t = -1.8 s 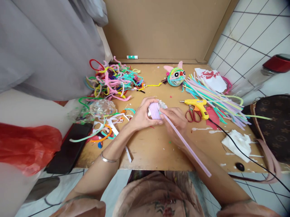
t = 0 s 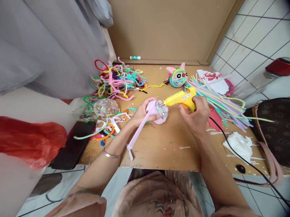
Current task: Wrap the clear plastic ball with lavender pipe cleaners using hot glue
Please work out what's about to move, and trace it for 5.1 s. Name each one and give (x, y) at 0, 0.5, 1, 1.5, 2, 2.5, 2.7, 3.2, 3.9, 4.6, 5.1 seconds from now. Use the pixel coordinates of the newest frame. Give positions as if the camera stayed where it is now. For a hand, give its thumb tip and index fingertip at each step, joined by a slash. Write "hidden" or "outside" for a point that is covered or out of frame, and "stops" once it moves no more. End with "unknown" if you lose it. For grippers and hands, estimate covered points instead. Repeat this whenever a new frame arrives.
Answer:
yellow hot glue gun: (182, 98) (181, 99) (180, 98) (180, 98) (181, 98) (181, 99) (181, 99) (181, 98) (196, 96) (195, 105) (195, 105)
right hand: (181, 105)/(188, 103) (179, 106)/(186, 101) (178, 106)/(185, 101) (179, 106)/(185, 101) (180, 106)/(186, 101) (181, 106)/(186, 102) (180, 107)/(186, 102) (180, 106)/(186, 102) (192, 102)/(197, 103) (160, 118)/(158, 104) (170, 110)/(163, 107)

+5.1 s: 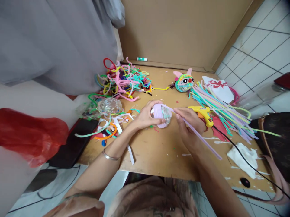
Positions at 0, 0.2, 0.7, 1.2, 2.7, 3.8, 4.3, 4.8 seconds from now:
left hand: (164, 122)/(162, 104) (164, 121)/(162, 104) (164, 122)/(162, 105) (165, 122)/(163, 105) (163, 115)/(162, 105) (162, 118)/(163, 106) (163, 121)/(165, 108) (163, 121)/(164, 107)
right hand: (178, 116)/(171, 112) (174, 120)/(167, 116) (169, 121)/(165, 119) (168, 122)/(164, 119) (167, 122)/(161, 120) (175, 116)/(175, 120) (176, 118)/(173, 118) (171, 113)/(166, 105)

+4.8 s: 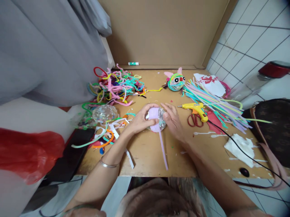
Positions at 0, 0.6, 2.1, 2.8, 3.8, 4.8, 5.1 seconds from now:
right hand: (164, 113)/(160, 105) (165, 114)/(157, 110) (168, 113)/(165, 111) (167, 113)/(168, 114) (164, 104)/(161, 104) (170, 103)/(170, 107) (166, 107)/(160, 106)

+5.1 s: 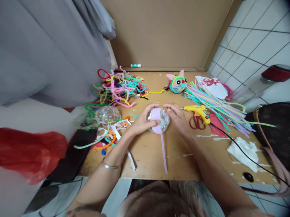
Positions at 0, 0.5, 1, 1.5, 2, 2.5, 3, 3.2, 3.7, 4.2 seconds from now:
left hand: (159, 122)/(159, 107) (159, 122)/(159, 108) (159, 118)/(157, 113) (159, 116)/(157, 116) (159, 123)/(160, 114) (163, 134)/(159, 107) (163, 128)/(159, 107) (163, 130)/(161, 109) stops
right hand: (168, 109)/(162, 108) (165, 111)/(158, 113) (166, 111)/(161, 111) (166, 110)/(162, 112) (168, 108)/(164, 109) (167, 107)/(165, 109) (171, 104)/(168, 109) (171, 106)/(169, 110) (163, 113)/(161, 115) (167, 110)/(165, 114)

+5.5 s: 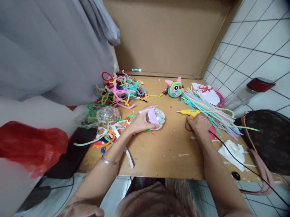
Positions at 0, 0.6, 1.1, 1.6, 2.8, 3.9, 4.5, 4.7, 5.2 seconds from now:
yellow hot glue gun: (191, 113) (183, 107) (180, 108) (179, 108) (179, 108) (180, 108) (189, 111) (188, 113) (188, 115)
right hand: (188, 116)/(198, 116) (180, 113)/(187, 112) (179, 115)/(184, 112) (179, 115)/(183, 112) (180, 115)/(184, 113) (179, 115)/(184, 114) (186, 114)/(192, 115) (185, 115)/(191, 114) (158, 113)/(151, 115)

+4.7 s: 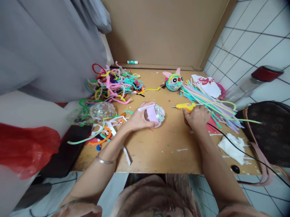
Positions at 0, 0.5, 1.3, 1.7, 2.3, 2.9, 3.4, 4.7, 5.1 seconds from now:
right hand: (185, 109)/(191, 108) (154, 107)/(146, 110) (164, 117)/(158, 117) (162, 119)/(158, 118) stops

